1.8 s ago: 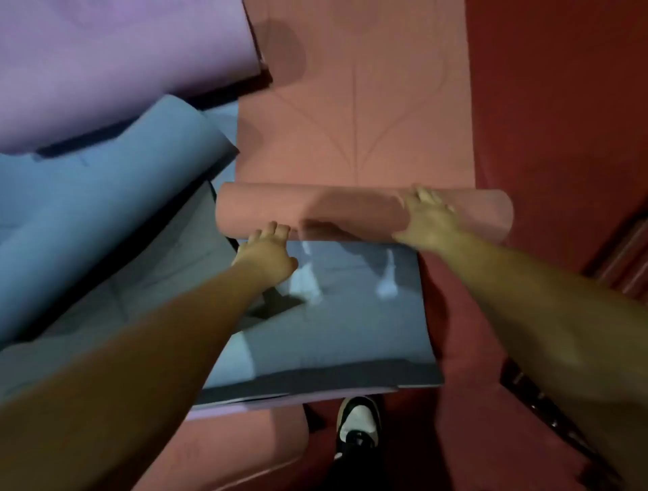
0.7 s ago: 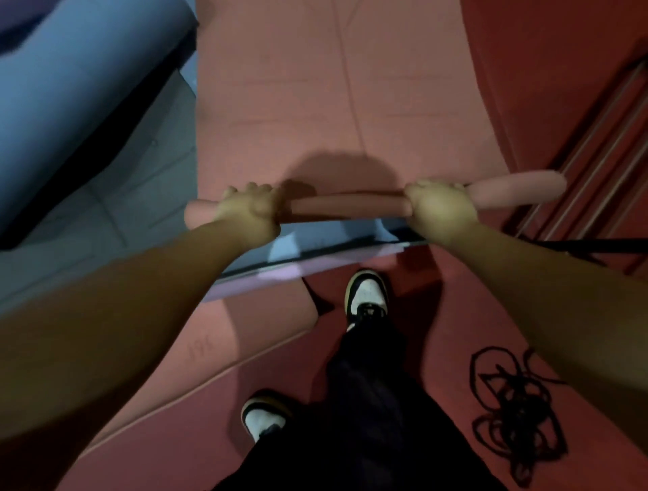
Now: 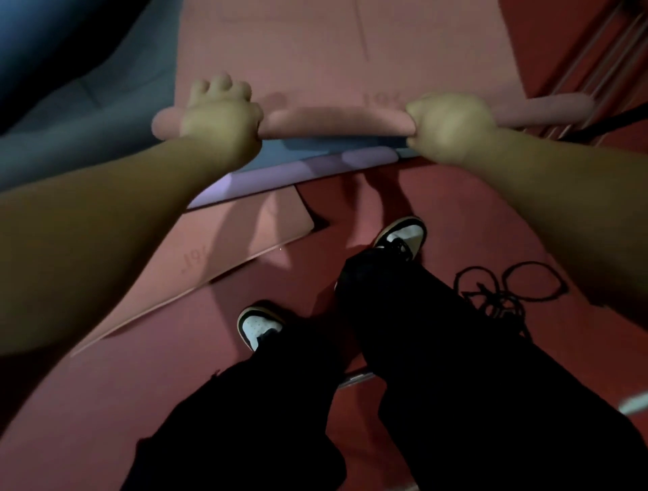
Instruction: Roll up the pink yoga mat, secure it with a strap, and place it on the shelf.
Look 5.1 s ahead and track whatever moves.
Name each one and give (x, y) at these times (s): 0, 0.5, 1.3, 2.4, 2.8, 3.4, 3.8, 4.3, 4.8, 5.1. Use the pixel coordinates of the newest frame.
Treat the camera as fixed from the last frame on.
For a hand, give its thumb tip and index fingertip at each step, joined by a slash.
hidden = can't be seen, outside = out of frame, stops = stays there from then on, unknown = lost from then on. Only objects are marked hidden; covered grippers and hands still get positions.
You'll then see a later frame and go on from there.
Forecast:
pink yoga mat: (349, 81) (417, 81) (523, 483) outside outside outside (468, 475) (476, 451) outside outside
left hand: (243, 129)/(245, 118) (220, 251)/(226, 230) outside/(201, 472) outside outside outside/(243, 476) (288, 488)/(247, 484) (297, 477)/(253, 442) outside outside
right hand: (413, 138)/(414, 122) (465, 261)/(475, 233) outside/(538, 448) outside/(574, 486) outside outside outside outside outside outside

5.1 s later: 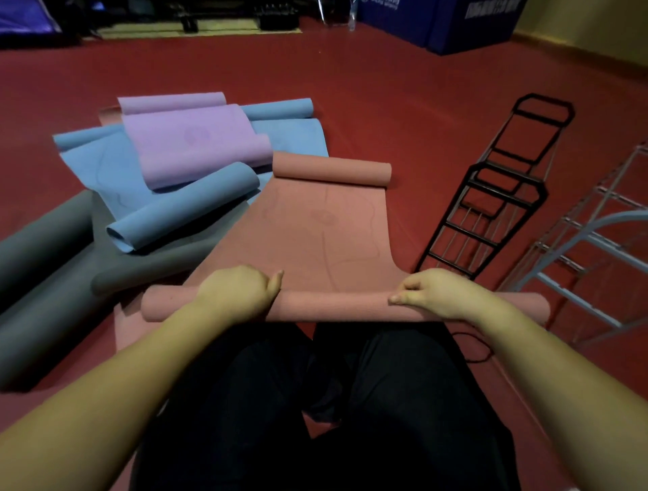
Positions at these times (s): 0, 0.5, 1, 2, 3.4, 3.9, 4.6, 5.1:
pink yoga mat: (326, 255) (325, 264) (328, 258) (327, 270) (327, 259) (325, 274) (328, 268) (329, 264)
left hand: (280, 269)/(257, 288) (280, 286)/(267, 301) (286, 288)/(273, 299) (276, 286)/(257, 300) (282, 266)/(265, 286) (272, 290)/(257, 308) (277, 271)/(263, 293) (288, 267)/(264, 292)
right hand: (388, 297)/(401, 304) (378, 296)/(404, 304) (386, 296)/(404, 307) (382, 286)/(399, 304) (386, 266)/(399, 282) (382, 282)/(394, 300) (379, 274)/(390, 292) (379, 267)/(392, 277)

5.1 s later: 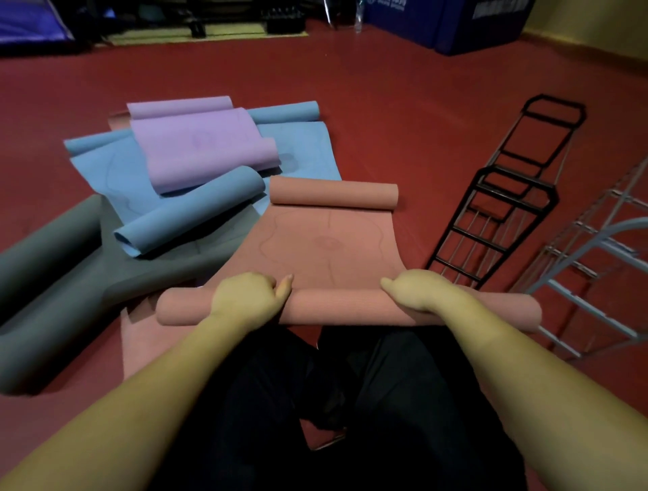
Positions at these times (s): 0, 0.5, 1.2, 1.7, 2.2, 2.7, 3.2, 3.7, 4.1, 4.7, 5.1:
pink yoga mat: (332, 271) (325, 280) (328, 277) (329, 291) (326, 289) (328, 282) (330, 298) (328, 299) (331, 292) (332, 283) (330, 299)
left hand: (291, 275)/(267, 300) (286, 285)/(267, 295) (289, 297)/(267, 310) (289, 286)/(264, 308) (285, 288)/(269, 290) (283, 296)/(259, 312) (294, 281)/(267, 300) (290, 288)/(270, 292) (282, 269)/(273, 283) (293, 265)/(271, 289) (285, 280)/(264, 292)
right hand: (383, 275)/(397, 284) (386, 280)/(402, 298) (376, 272)/(393, 289) (382, 290)/(398, 293) (372, 299)/(397, 311) (363, 276)/(388, 291) (373, 289)/(388, 293) (371, 299)/(389, 311) (360, 289)/(383, 302) (359, 268)/(376, 273) (358, 280)/(373, 289)

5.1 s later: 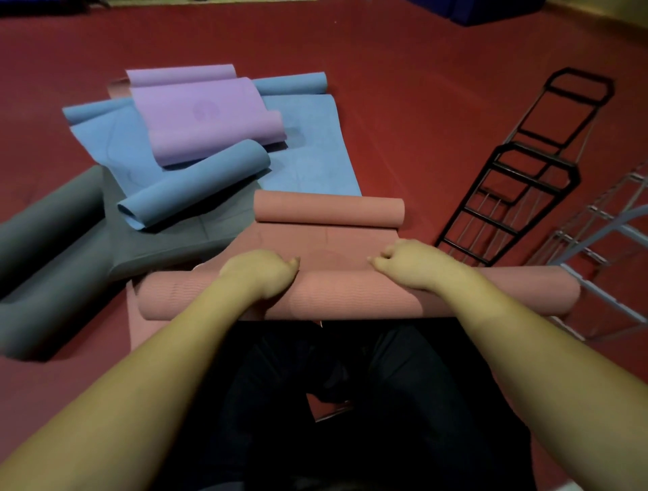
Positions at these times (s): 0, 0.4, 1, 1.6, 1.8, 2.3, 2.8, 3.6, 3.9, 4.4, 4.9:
pink yoga mat: (339, 275) (339, 268) (342, 262) (341, 287) (341, 279) (339, 271) (343, 265) (343, 278) (341, 272) (341, 265) (348, 281)
left hand: (295, 255)/(272, 267) (295, 256)/(284, 257) (303, 254)/(279, 269) (303, 259)/(278, 281) (302, 251)/(279, 263) (299, 244)/(285, 250) (300, 243)/(277, 260) (295, 253)/(277, 253) (295, 246)/(282, 249) (289, 258)/(275, 272) (289, 255)/(278, 272)
right hand: (369, 256)/(384, 267) (364, 272)/(387, 277) (356, 245)/(380, 257) (361, 266)/(375, 270) (366, 241)/(383, 259) (350, 266)/(379, 276) (345, 242)/(370, 252) (355, 241)/(371, 255) (342, 269)/(370, 275) (336, 243)/(361, 253) (343, 251)/(364, 256)

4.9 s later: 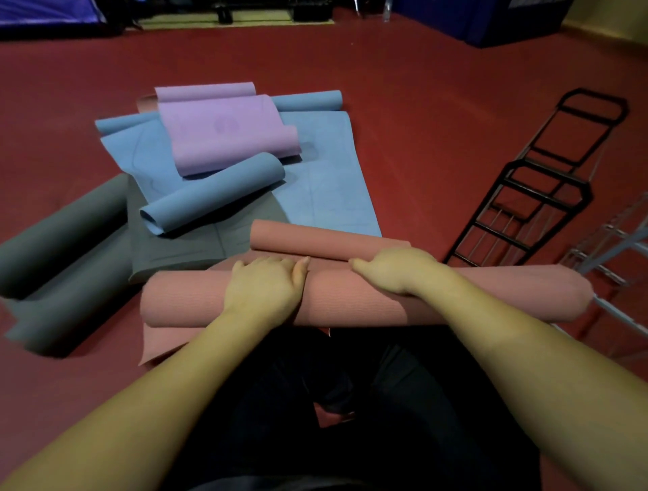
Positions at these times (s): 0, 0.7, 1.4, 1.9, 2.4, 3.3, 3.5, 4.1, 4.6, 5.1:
pink yoga mat: (356, 288) (352, 281) (351, 273) (353, 272) (354, 287) (350, 276) (354, 275) (358, 303) (350, 292) (344, 278)
left hand: (301, 260)/(289, 276) (302, 254)/(289, 253) (322, 295)/(298, 261) (307, 306)/(305, 249) (305, 328)/(311, 274) (295, 321)/(292, 248) (301, 306)/(297, 241) (301, 339)/(301, 279) (300, 336)/(292, 266) (306, 298)/(306, 264)
right hand: (352, 258)/(373, 265) (352, 259)/(373, 269) (346, 251)/(368, 258) (346, 245)/(368, 253) (350, 252)/(363, 261) (351, 241)/(369, 255) (355, 239)/(374, 253) (351, 263)/(362, 265) (348, 247)/(358, 263) (353, 249)/(372, 258)

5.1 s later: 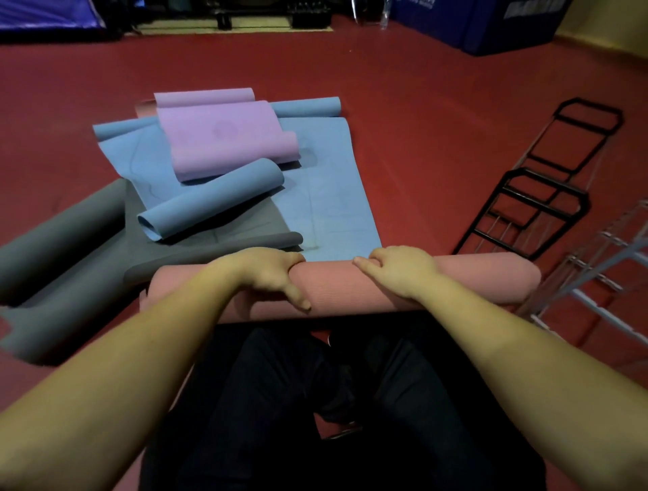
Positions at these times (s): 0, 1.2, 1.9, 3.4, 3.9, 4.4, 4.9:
pink yoga mat: (346, 288) (350, 293) (348, 283) (349, 283) (347, 280) (361, 291) (356, 296)
left hand: (308, 309)/(307, 273) (290, 344)/(281, 268) (302, 316)/(300, 259) (309, 313)/(305, 260) (297, 321)/(298, 253) (307, 326)/(312, 257) (305, 335)/(316, 276)
right hand: (355, 259)/(374, 267) (343, 260)/(355, 273) (348, 257)/(375, 263) (346, 254)/(373, 265) (340, 245)/(367, 262) (351, 245)/(370, 252) (351, 248)/(366, 263)

